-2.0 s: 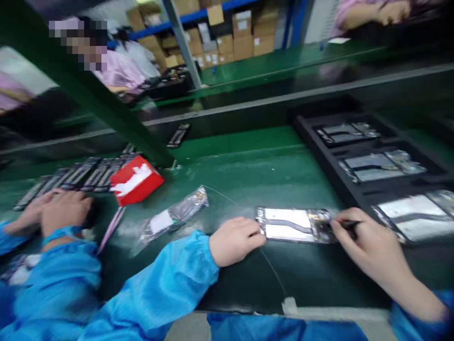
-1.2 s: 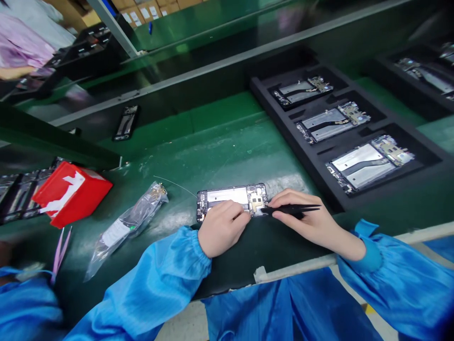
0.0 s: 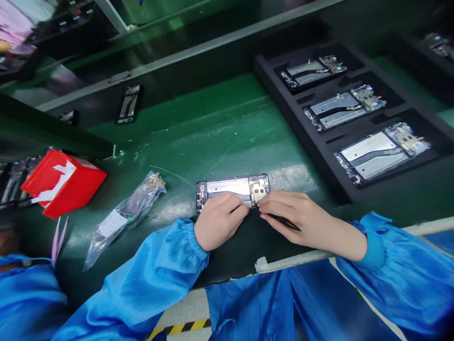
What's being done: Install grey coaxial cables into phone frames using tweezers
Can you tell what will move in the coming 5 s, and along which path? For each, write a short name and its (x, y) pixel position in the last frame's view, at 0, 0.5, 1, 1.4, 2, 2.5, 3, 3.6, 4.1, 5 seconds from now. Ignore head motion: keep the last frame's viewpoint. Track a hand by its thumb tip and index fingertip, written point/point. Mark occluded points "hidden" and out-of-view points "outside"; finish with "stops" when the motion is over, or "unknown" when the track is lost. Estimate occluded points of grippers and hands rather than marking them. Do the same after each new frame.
phone frame with gold-shielded board: (233, 193) (233, 200) (234, 201) (245, 186) (243, 191) stops
black tweezers: (282, 221) (265, 202) (248, 219) (231, 222) (239, 220) (232, 211) (240, 214) (237, 239) stops
left hand: (247, 211)/(243, 213) (252, 210)/(248, 212) (242, 228)/(243, 215) (208, 224)/(217, 207) (207, 226)/(220, 216) (208, 227)/(220, 216) (211, 227)/(222, 216) (212, 227)/(222, 215) (212, 227)/(224, 217) (214, 229)/(226, 221)
right hand: (266, 215)/(259, 219) (268, 200)/(257, 199) (265, 208)/(257, 197) (233, 216)/(234, 212) (238, 209)/(236, 212) (232, 201)/(232, 205) (237, 206)/(237, 210) (232, 221)/(233, 224) (241, 221)/(234, 221) (235, 219)/(231, 221)

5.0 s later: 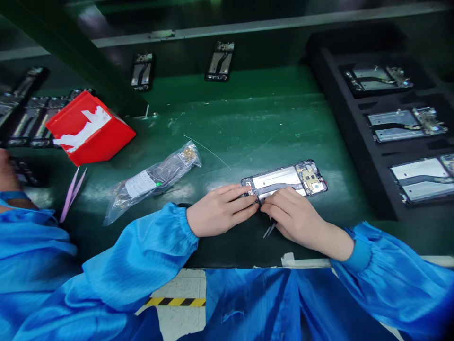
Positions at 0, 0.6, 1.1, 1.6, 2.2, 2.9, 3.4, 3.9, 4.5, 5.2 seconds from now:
phone frame with gold-shielded board: (284, 185) (283, 185) (283, 185) (284, 184) (284, 183) (281, 191) (273, 192) (281, 199) (286, 202) (287, 202)
black tweezers: (270, 228) (270, 226) (270, 219) (270, 212) (268, 207) hidden hidden hidden hidden (374, 194)
phone frame with yellow adhesive strips: (221, 61) (221, 61) (221, 61) (221, 61) (221, 61) (221, 61) (261, 38) (265, 85) (263, 116) (263, 116)
left hand: (246, 214)/(258, 209) (247, 216)/(255, 209) (239, 221)/(258, 211) (240, 225)/(260, 214) (245, 224)/(263, 214) (249, 235)/(271, 217) (254, 216)/(265, 213) (251, 246)/(269, 224) (248, 242)/(268, 228) (246, 242)/(272, 230)
right hand: (271, 209)/(262, 210) (271, 216)/(260, 221) (271, 214)/(263, 214) (273, 209)/(268, 211) (268, 206)/(264, 207) (247, 108)/(248, 108) (242, 83)/(248, 72) (269, 141)/(270, 110) (313, 147)/(295, 138) (356, 178)/(347, 150)

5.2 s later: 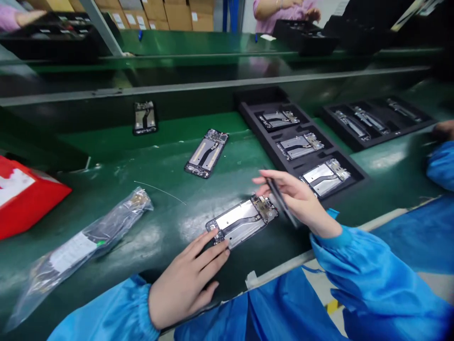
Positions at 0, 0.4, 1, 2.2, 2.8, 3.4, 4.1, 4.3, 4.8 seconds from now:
black tweezers: (282, 202) (301, 215) (298, 219) (298, 217) (298, 213) (300, 216) (303, 230) (305, 224) (302, 224)
left hand: (211, 277)/(232, 254) (214, 275)/(231, 254) (216, 276)/(231, 254) (215, 278)/(230, 255) (215, 279)/(230, 255) (215, 279)/(229, 255) (218, 279)/(230, 256) stops
right hand: (271, 192)/(259, 174) (281, 224)/(275, 218) (277, 228)/(273, 222) (276, 225)/(271, 220) (277, 224)/(273, 221) (278, 225)/(274, 221) (280, 232)/(273, 227) stops

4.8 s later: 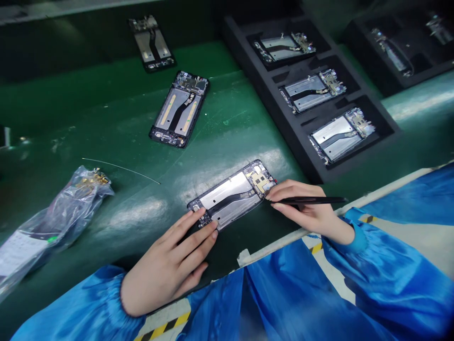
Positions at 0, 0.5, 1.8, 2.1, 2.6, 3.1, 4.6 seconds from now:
phone frame with gold-shielded board: (231, 197) (231, 197) (226, 197) (231, 196) (231, 196) (231, 196) (223, 191)
black tweezers: (308, 200) (303, 192) (295, 206) (293, 218) (291, 224) (308, 221) (286, 185)
phone frame with yellow adhesive strips: (179, 108) (179, 108) (179, 108) (191, 103) (187, 106) (183, 108) (183, 108)
phone frame with yellow adhesive strips: (151, 44) (151, 44) (151, 44) (151, 44) (188, 18) (144, 102) (139, 110)
left hand: (209, 261)/(219, 236) (207, 261)/(219, 237) (200, 248)/(214, 230) (206, 96)/(200, 90) (208, 54)/(194, 38) (145, 135)/(139, 115) (243, 216)/(253, 203)
right hand: (277, 207)/(270, 203) (274, 203)/(269, 199) (271, 207)/(260, 205) (275, 212)/(262, 211) (275, 211)/(267, 210) (282, 215)/(273, 212) (266, 200)/(268, 191)

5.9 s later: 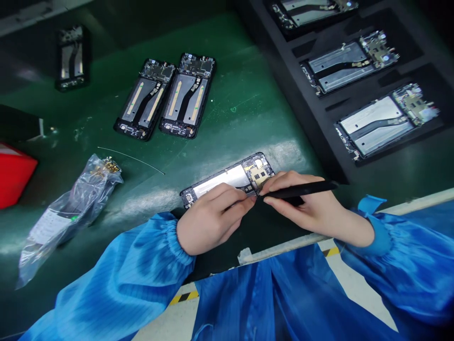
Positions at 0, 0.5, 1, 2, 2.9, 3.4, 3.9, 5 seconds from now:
phone frame with gold-shielded board: (227, 186) (230, 191) (238, 191) (248, 188) (249, 188) (244, 191) stops
black tweezers: (298, 190) (300, 194) (311, 209) (326, 205) (284, 250) (330, 224) (335, 208) (290, 225)
left hand: (246, 212)/(258, 203) (180, 234)/(197, 221) (196, 251)/(213, 233) (222, 255)/(235, 234) (220, 254)/(234, 236) (217, 251)/(236, 234) (220, 252)/(237, 233) (219, 261)/(240, 238)
right hand: (270, 201)/(266, 197) (272, 204)/(265, 200) (282, 209)/(275, 204) (287, 201)/(284, 195) (252, 241)/(240, 240) (287, 214)/(276, 206) (291, 199)/(285, 195) (273, 214)/(267, 215)

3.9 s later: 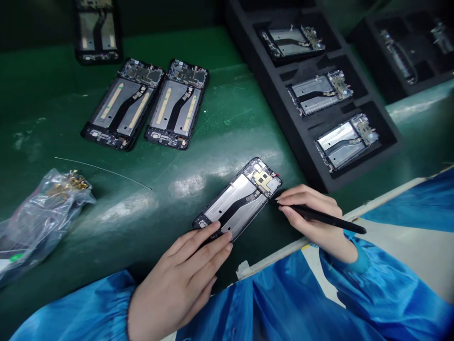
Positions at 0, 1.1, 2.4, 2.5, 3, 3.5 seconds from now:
black tweezers: (322, 217) (284, 234) (277, 289) (274, 288) (311, 216) (339, 241)
left hand: (219, 270)/(235, 247) (217, 280)/(238, 252) (217, 279)/(236, 249) (217, 277)/(237, 247) (216, 278)/(238, 250) (223, 220)/(243, 197)
right hand: (283, 210)/(279, 206) (267, 224)/(263, 226) (247, 263)/(240, 266) (248, 262)/(241, 265) (281, 203)/(278, 205) (308, 220)/(303, 215)

